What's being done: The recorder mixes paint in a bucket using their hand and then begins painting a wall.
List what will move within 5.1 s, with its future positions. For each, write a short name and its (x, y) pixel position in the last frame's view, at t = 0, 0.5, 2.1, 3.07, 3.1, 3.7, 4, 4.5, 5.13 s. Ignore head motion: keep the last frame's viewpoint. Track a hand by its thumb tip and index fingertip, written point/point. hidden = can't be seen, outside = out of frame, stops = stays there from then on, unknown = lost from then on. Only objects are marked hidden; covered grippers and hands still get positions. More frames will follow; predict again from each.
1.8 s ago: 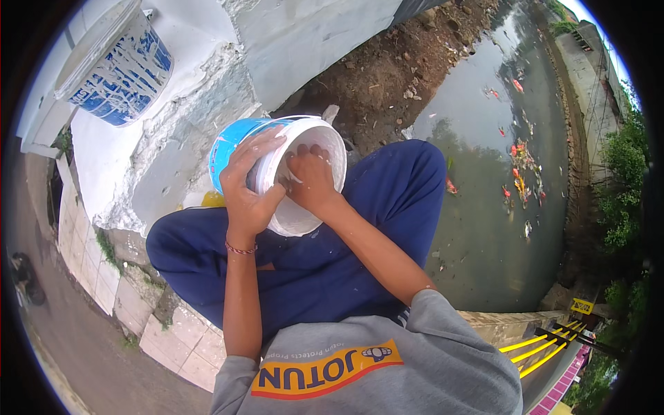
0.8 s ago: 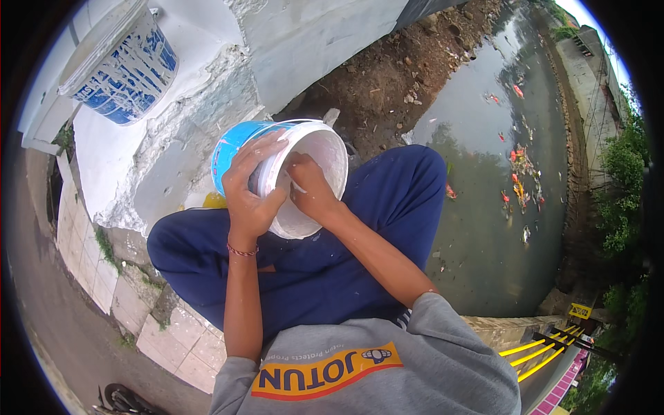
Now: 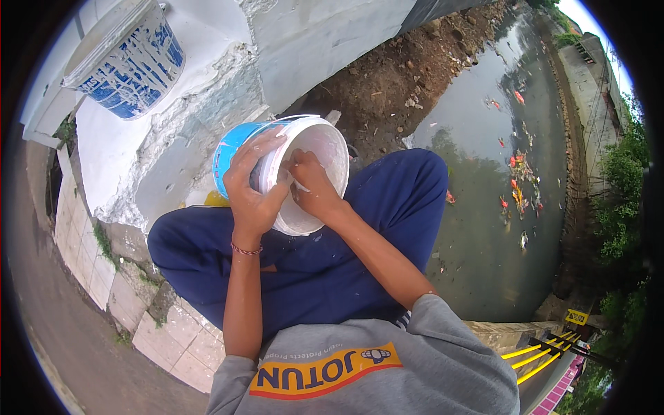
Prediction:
small light-blue and white paint bucket: (285, 172) (283, 173) (284, 170) (285, 168) (284, 168) (276, 163) stops
left hand: (283, 177)/(282, 141) (274, 182)/(276, 141) (308, 182)/(308, 139) (308, 183)/(309, 140) (308, 183)/(308, 139) (268, 166)/(259, 126) (275, 165)/(264, 125) stops
right hand: (299, 186)/(283, 168) (291, 176)/(279, 166) (325, 155)/(364, 109) (324, 155)/(362, 109) (324, 154)/(361, 109) (330, 133)/(328, 119) (328, 131)/(329, 121) stops

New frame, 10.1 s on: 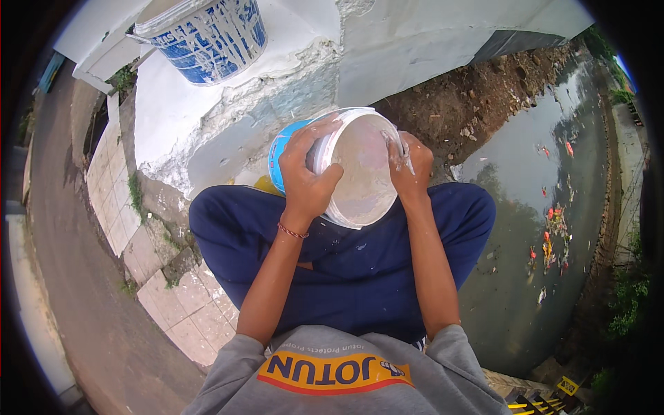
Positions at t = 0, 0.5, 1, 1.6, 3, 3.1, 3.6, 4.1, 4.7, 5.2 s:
left hand: (335, 168)/(338, 128) (335, 165)/(341, 126) (344, 165)/(351, 125) (340, 162)/(348, 124) (338, 164)/(347, 124) (339, 164)/(347, 123) (340, 163)/(347, 124) (342, 163)/(350, 125) (340, 164)/(349, 125) (351, 165)/(358, 129)
right hand: (391, 141)/(394, 137) (392, 144)/(394, 133) (403, 142)/(403, 130) (404, 143)/(401, 129) (401, 143)/(399, 130) (402, 143)/(400, 130) (403, 142)/(401, 131) (401, 141)/(402, 131) (397, 142)/(399, 131) (390, 154)/(414, 124)

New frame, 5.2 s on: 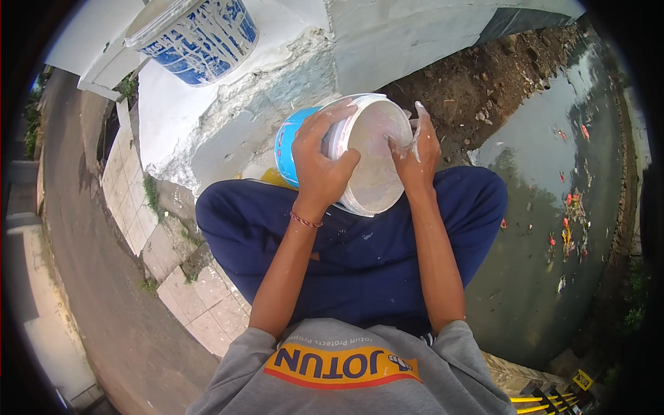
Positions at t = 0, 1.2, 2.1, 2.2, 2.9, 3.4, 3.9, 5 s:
left hand: (349, 152)/(353, 114) (367, 157)/(366, 118) (366, 147)/(353, 106) (357, 150)/(345, 109) (357, 174)/(356, 130) (346, 164)/(341, 124) (329, 167)/(327, 124) (308, 176)/(306, 126)
right hand: (395, 139)/(417, 107) (377, 133)/(412, 97) (366, 136)/(407, 89) (376, 140)/(413, 91) (348, 152)/(362, 138) (346, 144)/(343, 142) (356, 130)/(352, 128) (344, 154)/(337, 148)

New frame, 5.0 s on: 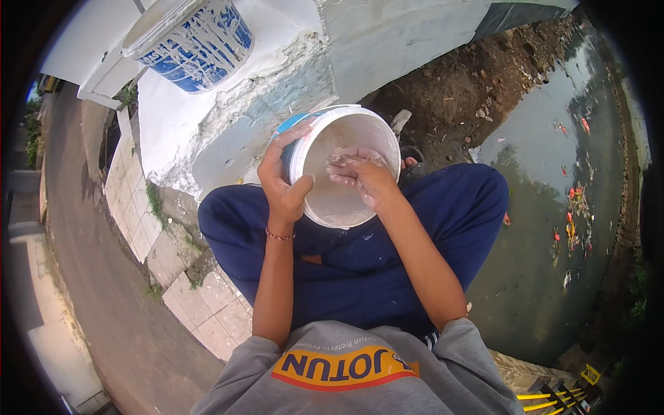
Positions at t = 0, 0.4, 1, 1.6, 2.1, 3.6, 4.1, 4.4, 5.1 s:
small light-blue and white paint bucket: (338, 165) (339, 170) (337, 165) (341, 166) (338, 167) (344, 149) (339, 159) stops
left hand: (308, 180)/(304, 130) (317, 182)/(321, 136) (340, 177)/(333, 135) (341, 182)/(340, 137) (327, 181)/(327, 134) (370, 156)/(365, 143) (360, 136)/(348, 123) stops
right hand: (343, 156)/(336, 150) (340, 171)/(329, 160) (351, 166)/(353, 170) (347, 178)/(344, 171) (345, 182)/(342, 169) (387, 137)/(386, 134) (385, 140)/(382, 137) (381, 143)/(382, 139) (380, 143)/(381, 141)

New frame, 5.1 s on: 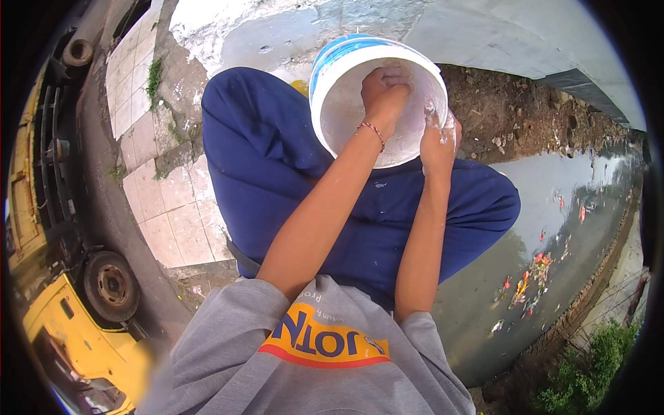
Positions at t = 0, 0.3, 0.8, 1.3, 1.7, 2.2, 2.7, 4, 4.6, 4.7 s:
left hand: (407, 90)/(400, 74) (409, 92)/(399, 77) (410, 98)/(398, 83) (406, 97)/(397, 84) (400, 94)/(395, 84) (397, 101)/(400, 84) (401, 104)/(400, 85) (394, 97)/(394, 85) (397, 105)/(393, 82) (398, 104)/(393, 82)

